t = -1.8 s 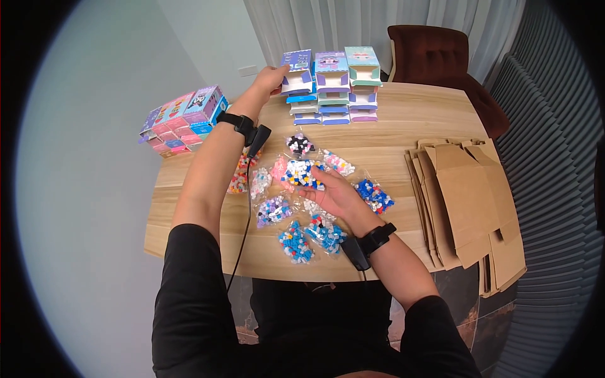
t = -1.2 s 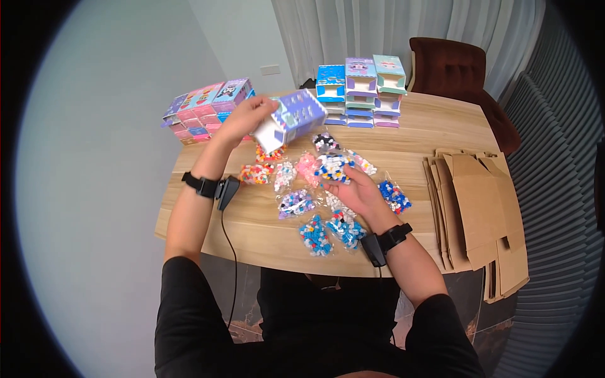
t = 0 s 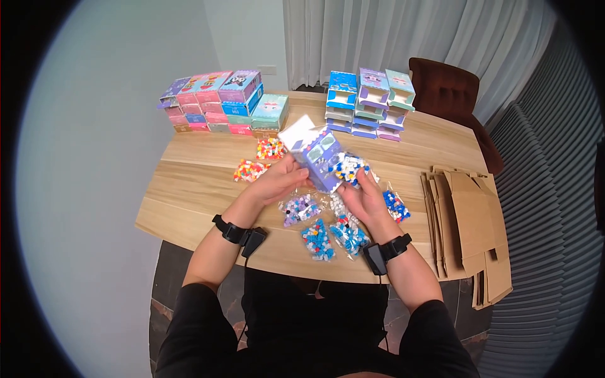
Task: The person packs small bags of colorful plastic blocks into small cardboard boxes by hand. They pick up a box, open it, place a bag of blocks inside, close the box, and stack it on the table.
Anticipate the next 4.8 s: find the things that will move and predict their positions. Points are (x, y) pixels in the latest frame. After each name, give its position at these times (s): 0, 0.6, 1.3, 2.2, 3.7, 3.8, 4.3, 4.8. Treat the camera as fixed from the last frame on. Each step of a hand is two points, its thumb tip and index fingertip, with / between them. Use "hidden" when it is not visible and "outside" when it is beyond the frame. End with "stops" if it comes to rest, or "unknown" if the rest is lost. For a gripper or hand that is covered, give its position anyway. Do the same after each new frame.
purple cardboard box: (320, 158) (309, 152) (318, 184) (319, 187) (323, 194) stops
bag of blue, white and yellow blocks: (350, 167) (353, 166) (360, 156) (341, 163) hidden hidden hidden hidden
left hand: (306, 170)/(315, 152) (296, 157)/(300, 139) (308, 175)/(313, 157) (309, 178)/(315, 161) (301, 168)/(311, 162) (301, 169)/(311, 164) (301, 169)/(311, 163) (311, 182)/(320, 168)
right hand: (360, 169)/(349, 153) (371, 167)/(359, 155) (371, 162)/(376, 151) (352, 172)/(350, 159) (336, 186)/(329, 175) stops

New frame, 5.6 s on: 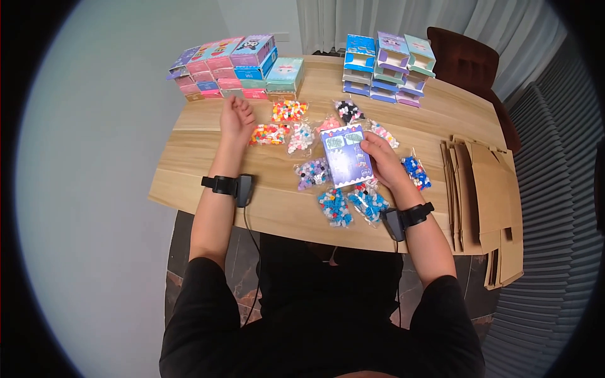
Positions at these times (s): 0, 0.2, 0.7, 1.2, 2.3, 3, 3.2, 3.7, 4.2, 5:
purple cardboard box: (347, 156) (347, 155) (343, 124) (296, 61) (283, 63) stops
bright blue cardboard box: (359, 52) (359, 52) (359, 52) (359, 52) (359, 52) (359, 52) (359, 52) (359, 52) (360, 52) (333, 99)
left hand: (232, 95)/(236, 105) (221, 103)/(224, 113) (238, 100)/(242, 115) (241, 99)/(245, 115) (244, 99)/(245, 115) (247, 100)/(244, 114) (245, 100)/(243, 114) (343, 86)/(342, 81) (357, 76)/(356, 67) (311, 76)/(305, 75)
right hand: (361, 142)/(351, 138) (362, 142)/(351, 136) (362, 115)/(353, 109) (306, 51)/(304, 58) (325, 72)/(314, 80) (377, 144)/(361, 141) (382, 142)/(378, 151) (381, 138)/(387, 152) (379, 134)/(385, 151) (380, 135)/(368, 135)

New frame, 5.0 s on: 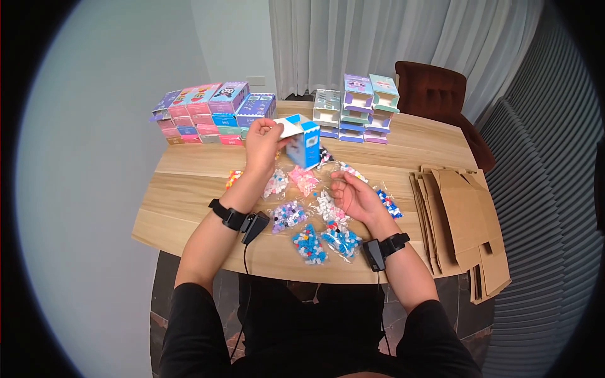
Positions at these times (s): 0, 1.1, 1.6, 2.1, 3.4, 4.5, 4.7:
bright blue cardboard box: (302, 144) (331, 171) (332, 171) (332, 173) (334, 170) (331, 165) (331, 165)
bag of orange, red and white blocks: (233, 179) (233, 179) (246, 181) (237, 175) (308, 164) hidden hidden
left hand: (281, 123)/(275, 123) (223, 186)/(219, 175) (238, 193)/(240, 170) (224, 184)/(226, 163) (300, 167)/(311, 147) (314, 162)/(313, 143) (312, 161)/(310, 145)

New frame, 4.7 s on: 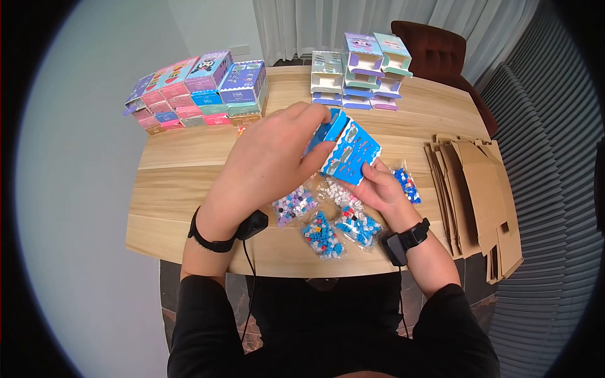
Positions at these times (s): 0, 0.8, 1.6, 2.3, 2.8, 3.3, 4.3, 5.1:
bright blue cardboard box: (347, 146) (357, 138) (344, 147) (268, 80) (245, 66) (237, 67) stops
gray cardboard box: (326, 70) (326, 70) (326, 70) (326, 70) (326, 70) (326, 70) (320, 69) (309, 181)
left hand: (326, 146)/(322, 125) (341, 163)/(344, 131) (211, 119)/(217, 128) (211, 127)/(206, 149) unknown
right hand: (367, 163)/(345, 142) (372, 161)/(352, 141) (370, 157)/(349, 140) (290, 78)/(285, 83) (256, 58)/(261, 67) (279, 84)/(281, 86) (317, 106)/(321, 96) (370, 143)/(355, 147)

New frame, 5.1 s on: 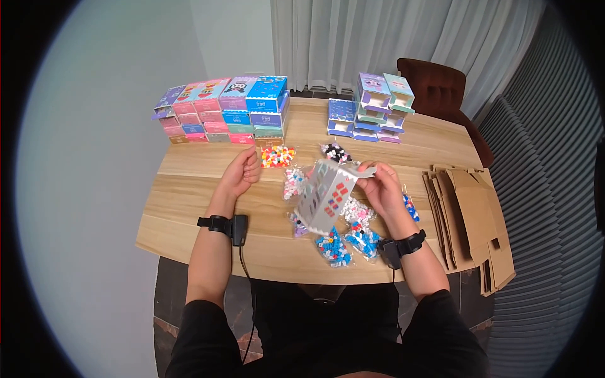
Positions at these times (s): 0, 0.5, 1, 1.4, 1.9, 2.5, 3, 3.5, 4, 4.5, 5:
gray cardboard box: (326, 197) (325, 212) (318, 174) (344, 155) (348, 155) (345, 156) (341, 159) (330, 172) (331, 172) (335, 168) (331, 173)
bag of yellow, red and white blocks: (278, 156) (278, 156) (278, 156) (278, 156) (279, 157) (281, 162) (267, 136) (285, 161) (278, 158) (278, 158) (285, 159)
left hand: (253, 147)/(246, 164) (300, 202)/(315, 177) (304, 185)/(305, 158) (292, 173)/(295, 168) (269, 158)/(272, 149) (270, 177)/(272, 157) (245, 141)/(256, 137) (264, 154)/(276, 157) (257, 147)/(267, 149) (259, 147)/(269, 150) (268, 150)/(277, 156)
right hand: (379, 167)/(367, 169) (367, 182)/(357, 187) (340, 193)/(335, 173) (367, 172)/(358, 157) (371, 169)/(358, 157) (369, 170)/(357, 159) (367, 170)/(357, 159) (355, 174)/(349, 160) stops

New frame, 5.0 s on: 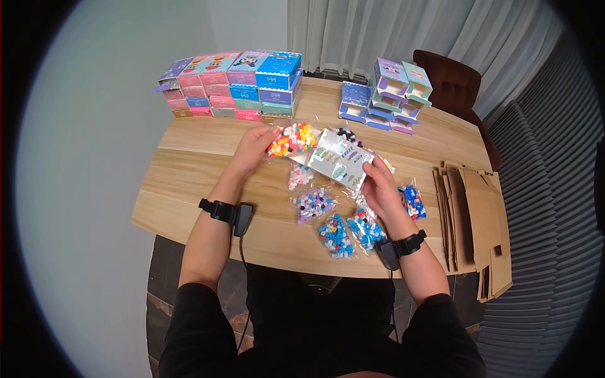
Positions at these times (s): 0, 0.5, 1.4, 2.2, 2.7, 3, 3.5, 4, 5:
gray cardboard box: (340, 159) (338, 159) (342, 162) (343, 157) (329, 170) (335, 158) (340, 160) (327, 160) (330, 160)
bag of yellow, red and white blocks: (293, 140) (298, 142) (287, 141) (288, 144) (293, 156) (308, 142) (339, 148) hidden hidden
left hand: (276, 128)/(284, 136) (277, 130)/(289, 138) (273, 128)/(281, 136) (274, 131)/(273, 144) (290, 144)/(294, 146) (269, 122)/(279, 121) (278, 132)/(290, 133) (295, 142)/(302, 137) (278, 130)/(286, 138)
right hand: (366, 162)/(359, 150) (362, 163)/(357, 151) (368, 166)/(359, 151) (369, 163)/(361, 151) (354, 173)/(350, 155) (359, 175)/(356, 155) (355, 184)/(357, 159) (347, 182)/(349, 163) (349, 180)/(351, 163)

